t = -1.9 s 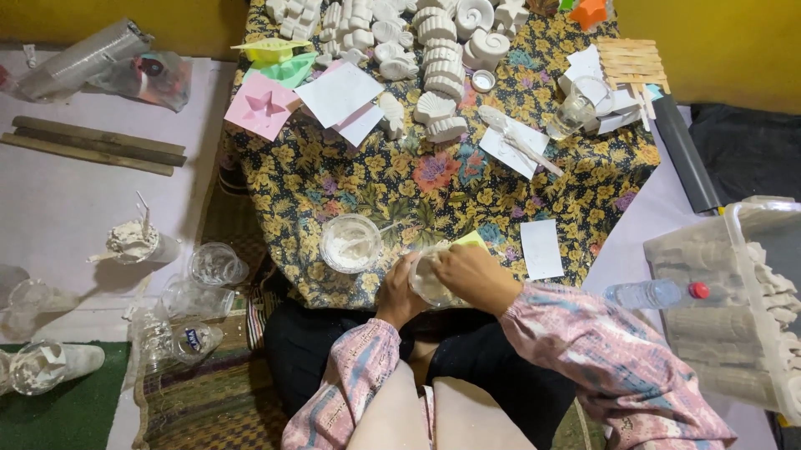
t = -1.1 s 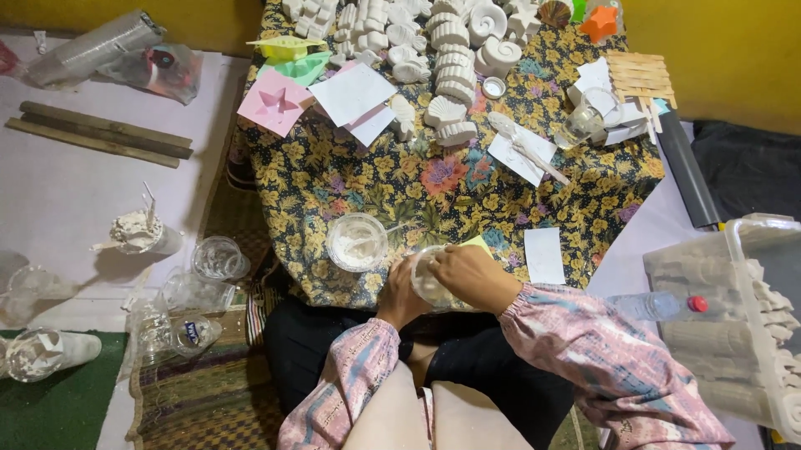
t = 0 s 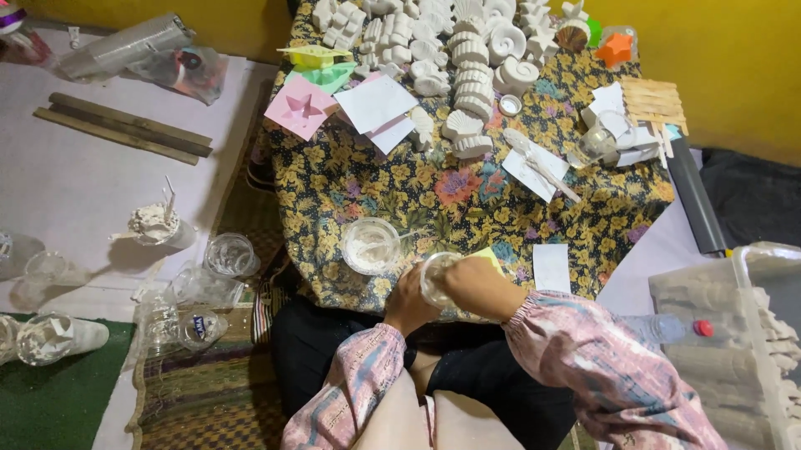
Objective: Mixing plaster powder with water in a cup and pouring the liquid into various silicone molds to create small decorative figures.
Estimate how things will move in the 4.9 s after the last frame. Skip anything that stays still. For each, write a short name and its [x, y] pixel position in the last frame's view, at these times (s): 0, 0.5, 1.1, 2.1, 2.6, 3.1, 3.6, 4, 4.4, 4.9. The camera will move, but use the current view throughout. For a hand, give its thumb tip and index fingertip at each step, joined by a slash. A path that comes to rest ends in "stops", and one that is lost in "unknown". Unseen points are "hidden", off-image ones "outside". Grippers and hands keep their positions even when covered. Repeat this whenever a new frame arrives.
right hand: [447, 279]/[451, 287] [448, 267]/[450, 274] [454, 274]/[451, 275] [447, 278]/[452, 282] [455, 273]/[457, 280] [450, 271]/[454, 276] [442, 283]/[449, 284] [443, 280]/[447, 283] [443, 273]/[445, 276] [465, 287]/[467, 293]

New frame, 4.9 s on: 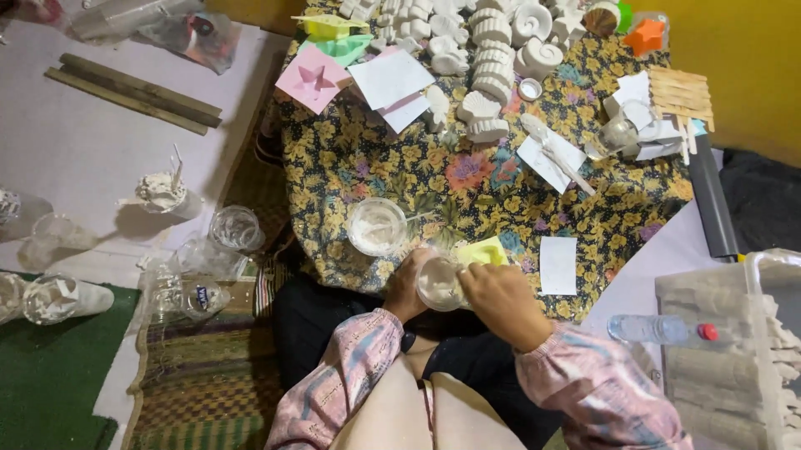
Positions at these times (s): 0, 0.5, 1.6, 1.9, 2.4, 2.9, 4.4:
wooden stirring stick: [453, 275] [454, 293] [451, 295] [451, 295] [451, 294] [450, 294] [455, 275]
left hand: [455, 284]/[441, 251] [452, 292]/[442, 263] [448, 289]/[443, 262] [448, 287]/[441, 265] [438, 276]/[440, 264] [428, 275]/[444, 263] [440, 283]/[438, 263]
right hand: [472, 277]/[475, 283] [468, 292]/[471, 301] [469, 298]/[467, 306] [459, 299]/[460, 305] [455, 301]/[463, 308] [463, 291]/[461, 296] [475, 267]/[476, 280]

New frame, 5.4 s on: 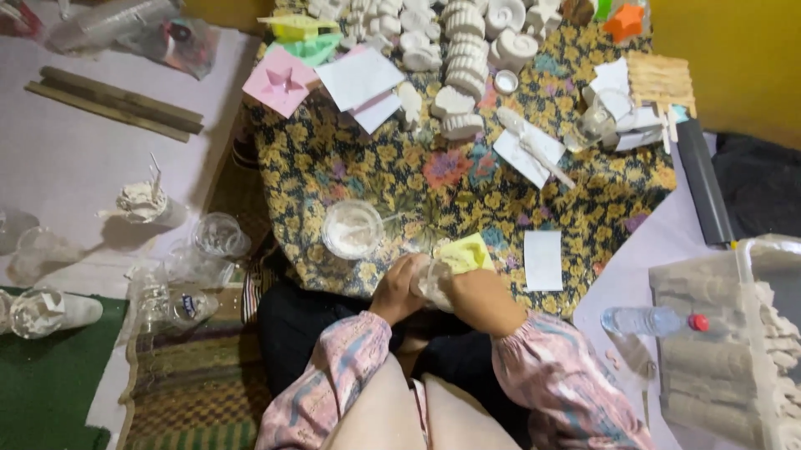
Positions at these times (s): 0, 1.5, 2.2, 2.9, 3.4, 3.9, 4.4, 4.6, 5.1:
clear plastic mixing cup: [437, 284] [436, 276] [416, 264] [406, 274] [430, 274] [419, 275] [401, 264] [405, 268] [403, 283]
wooden stirring stick: hidden [478, 256] [537, 141] [554, 153] stops
pink star silicone mold: [280, 81] [280, 81] [280, 81] [250, 65] [555, 142] [564, 267] [574, 259] stops
yellow square silicone mold: [464, 256] [464, 256] [464, 256] [464, 256] [464, 256] [464, 256] [474, 260] [477, 263] [499, 253]
left hand: [435, 286]/[427, 259] [431, 288]/[420, 257] [423, 285]/[408, 252] [413, 288]/[398, 272] [432, 290]/[417, 253] [434, 292]/[410, 249] [426, 285]/[399, 255] [432, 289]/[397, 252] [413, 287]/[388, 254]
right hand: [454, 288]/[459, 295] [496, 248]/[504, 260] [569, 151]/[568, 166] [280, 94]/[282, 93] [562, 187]/[566, 162] [552, 301]/[554, 280] [445, 285]/[459, 260] [443, 290]/[459, 261] [485, 266]/[501, 246]

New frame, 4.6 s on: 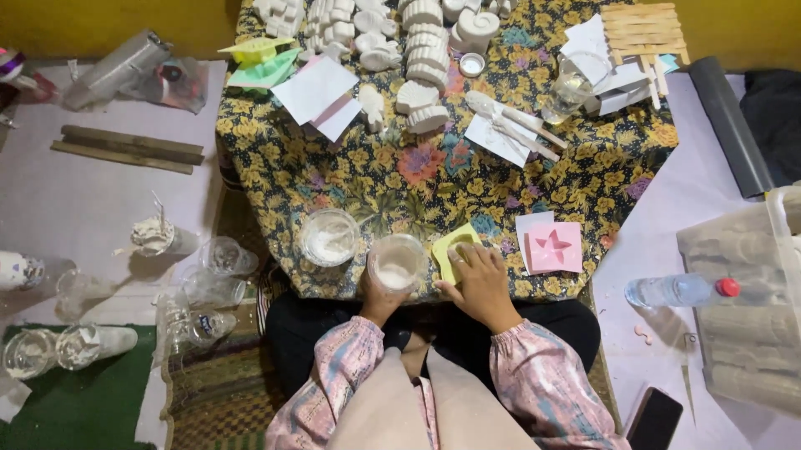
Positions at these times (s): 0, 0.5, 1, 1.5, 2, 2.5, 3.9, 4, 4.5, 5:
clear plastic mixing cup: [397, 264] [388, 281] [377, 305] [384, 306] [410, 299] [440, 301] [430, 265] [428, 263] [411, 268] [412, 267]
clear plastic spoon: [496, 114] [496, 114] [496, 114] [500, 108] [562, 179] [450, 297] [458, 265] [462, 262] [489, 250] [480, 253]
left hand: [427, 281]/[387, 249] [396, 284]/[372, 253] [417, 321]/[371, 286] [415, 318]/[377, 283] [426, 302]/[397, 268] [443, 293]/[430, 265] [425, 268]/[413, 245] [419, 268]/[407, 245] [413, 281]/[394, 252] [412, 279]/[395, 253]
right hand: [435, 282]/[450, 250] [472, 253]/[485, 230] [383, 226]/[383, 188] [534, 143]/[535, 140] [569, 188]/[572, 198] [457, 308]/[454, 289] [494, 264]/[482, 267] [500, 258]/[487, 262] [522, 246]/[513, 246] [505, 253]/[502, 259]

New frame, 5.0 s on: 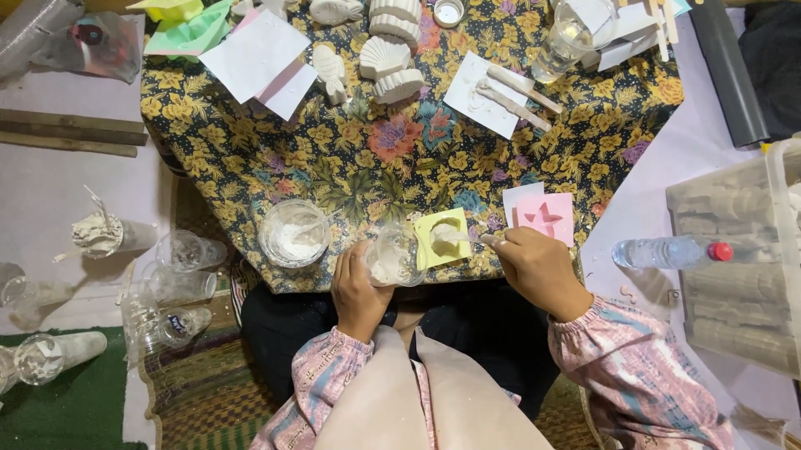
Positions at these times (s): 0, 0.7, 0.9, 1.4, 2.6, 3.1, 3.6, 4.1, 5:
clear plastic mixing cup: [393, 256] [413, 267] [422, 276] [431, 277] [392, 259] [396, 259] [424, 241] [420, 276] [422, 286]
clear plastic spoon: [467, 238] [481, 251] [458, 278] [444, 276] [472, 231] [474, 232] [484, 239] [437, 293] [444, 295]
left hand: [394, 269]/[372, 242] [423, 270]/[396, 239] [435, 273]/[410, 243] [421, 260]/[422, 245] [399, 275]/[367, 245] [400, 272]/[374, 244] [430, 256]/[406, 227] [437, 268]/[415, 235] [438, 265]/[427, 241]
right hand: [494, 240]/[491, 245] [526, 254]/[513, 253] [470, 285]/[473, 290] [455, 278]/[447, 272] [506, 231]/[502, 238] [508, 235]/[500, 231] [524, 236]/[512, 241] [438, 296]/[446, 299] [450, 297]/[461, 306]

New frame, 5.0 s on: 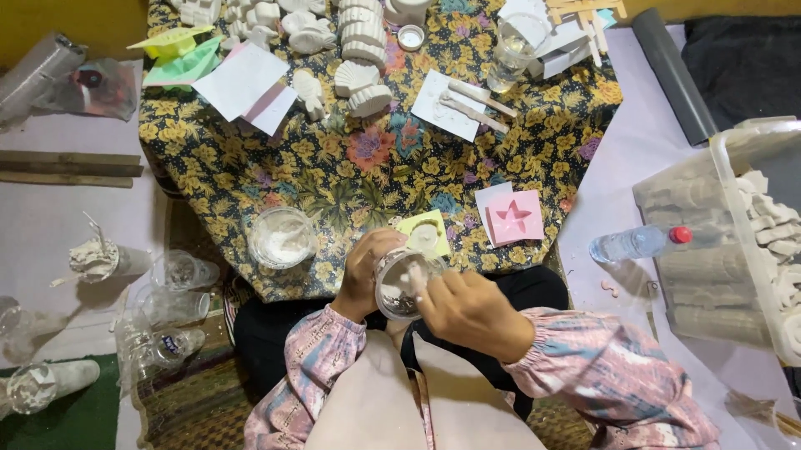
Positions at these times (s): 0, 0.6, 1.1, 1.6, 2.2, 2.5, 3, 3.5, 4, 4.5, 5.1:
clear plastic mixing cup: [404, 284] [405, 280] [405, 276] [411, 269] [406, 247] [383, 241] [378, 254] [380, 255] [382, 257] [394, 247] [408, 283]
clear plastic spoon: [418, 280] [416, 282] [411, 282] [428, 261] [434, 248] [452, 237] [453, 228] [452, 228] [448, 229] [466, 226] [419, 275]
left hand: [418, 264]/[406, 242] [419, 259]/[409, 238] [420, 260]/[409, 233] [417, 251]/[408, 231] [391, 243]/[394, 224] [383, 253]/[363, 226] [385, 269]/[356, 242] [383, 272]/[359, 244] [383, 270]/[359, 243] [396, 257]/[371, 231] [412, 266]/[391, 248]
right hand: [426, 285]/[437, 295] [427, 289]/[418, 270] [419, 288]/[425, 299] [443, 263]/[449, 276] [446, 250]/[437, 256] [482, 231]/[471, 234] [485, 225]/[473, 221] [488, 222]/[477, 220] [482, 222]/[472, 221] [500, 218]/[491, 225] [433, 284]/[436, 286]

